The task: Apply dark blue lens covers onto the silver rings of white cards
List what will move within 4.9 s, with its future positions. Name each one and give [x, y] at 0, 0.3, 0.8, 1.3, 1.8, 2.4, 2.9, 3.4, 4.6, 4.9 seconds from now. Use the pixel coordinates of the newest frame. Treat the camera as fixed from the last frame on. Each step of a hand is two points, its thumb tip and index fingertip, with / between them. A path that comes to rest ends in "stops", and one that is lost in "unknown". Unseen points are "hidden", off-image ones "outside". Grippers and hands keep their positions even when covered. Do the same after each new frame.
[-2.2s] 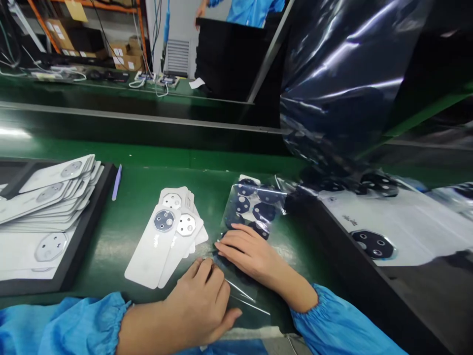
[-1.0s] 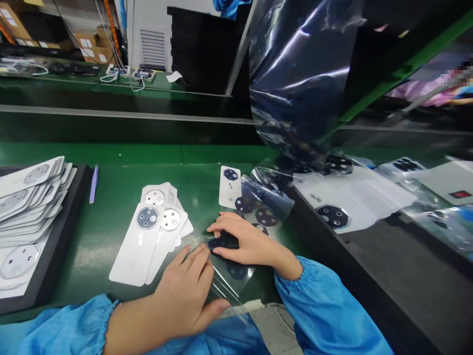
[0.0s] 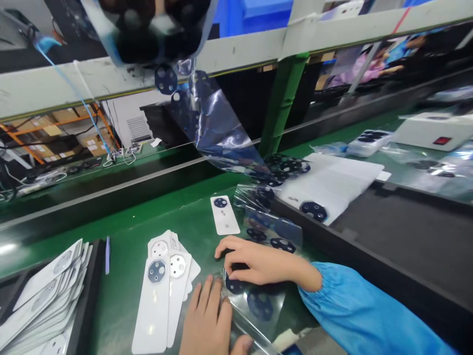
dark blue lens cover: [236, 283] [241, 283] [237, 278] [237, 276] [241, 289] [233, 297] [232, 275] [177, 272] [174, 292] [174, 292]
white card with blue lens cover: [154, 304] [154, 304] [154, 304] [154, 304] [154, 304] [154, 304] [154, 304] [141, 314] [136, 293] [136, 293]
white card with silver ring: [176, 294] [176, 294] [176, 294] [176, 294] [176, 294] [176, 294] [176, 294] [165, 312] [158, 313] [158, 313]
clear film strip of lens covers: [265, 251] [265, 250] [262, 252] [264, 253] [266, 256] [257, 258] [257, 256] [228, 253] stops
left hand: [249, 340]/[229, 303] [247, 337]/[231, 300] [249, 339]/[232, 303] [250, 337]/[233, 305] [237, 314]/[234, 299] [220, 285]/[217, 281] [218, 286]/[221, 281] outside/[200, 315] outside/[188, 320] outside/[188, 320]
right hand: [233, 278]/[233, 280] [233, 284]/[236, 286] [229, 275]/[222, 276] [234, 282]/[224, 274] [232, 285]/[232, 284] [226, 288]/[221, 288] [244, 280]/[248, 285] [177, 264]/[179, 251] [177, 284]/[185, 283] [177, 284]/[184, 284]

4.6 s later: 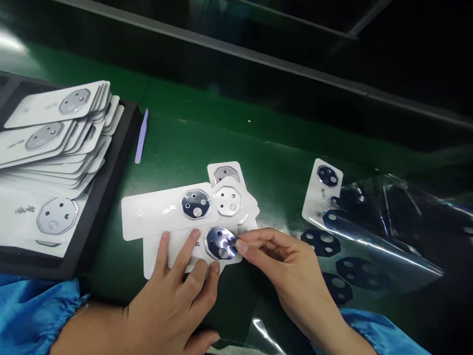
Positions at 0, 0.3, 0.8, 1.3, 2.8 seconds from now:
left hand: [218, 332]/[218, 270] [215, 327]/[218, 270] [217, 329]/[218, 270] [220, 332]/[218, 268] [225, 310]/[212, 264]
right hand: [237, 243]/[238, 240] [236, 243]/[237, 241] [235, 242]/[236, 241] [240, 241]/[237, 242] [232, 229]/[220, 219]

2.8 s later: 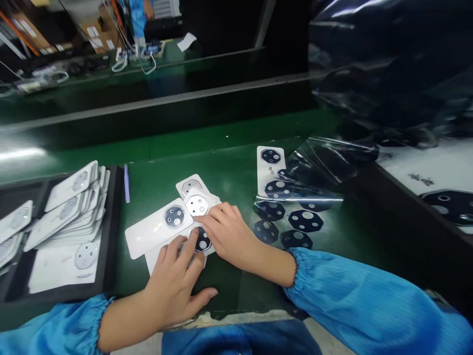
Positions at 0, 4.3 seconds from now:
stack of white cards with blue covers: [436, 182] outside
right hand: [207, 226]/[196, 222] outside

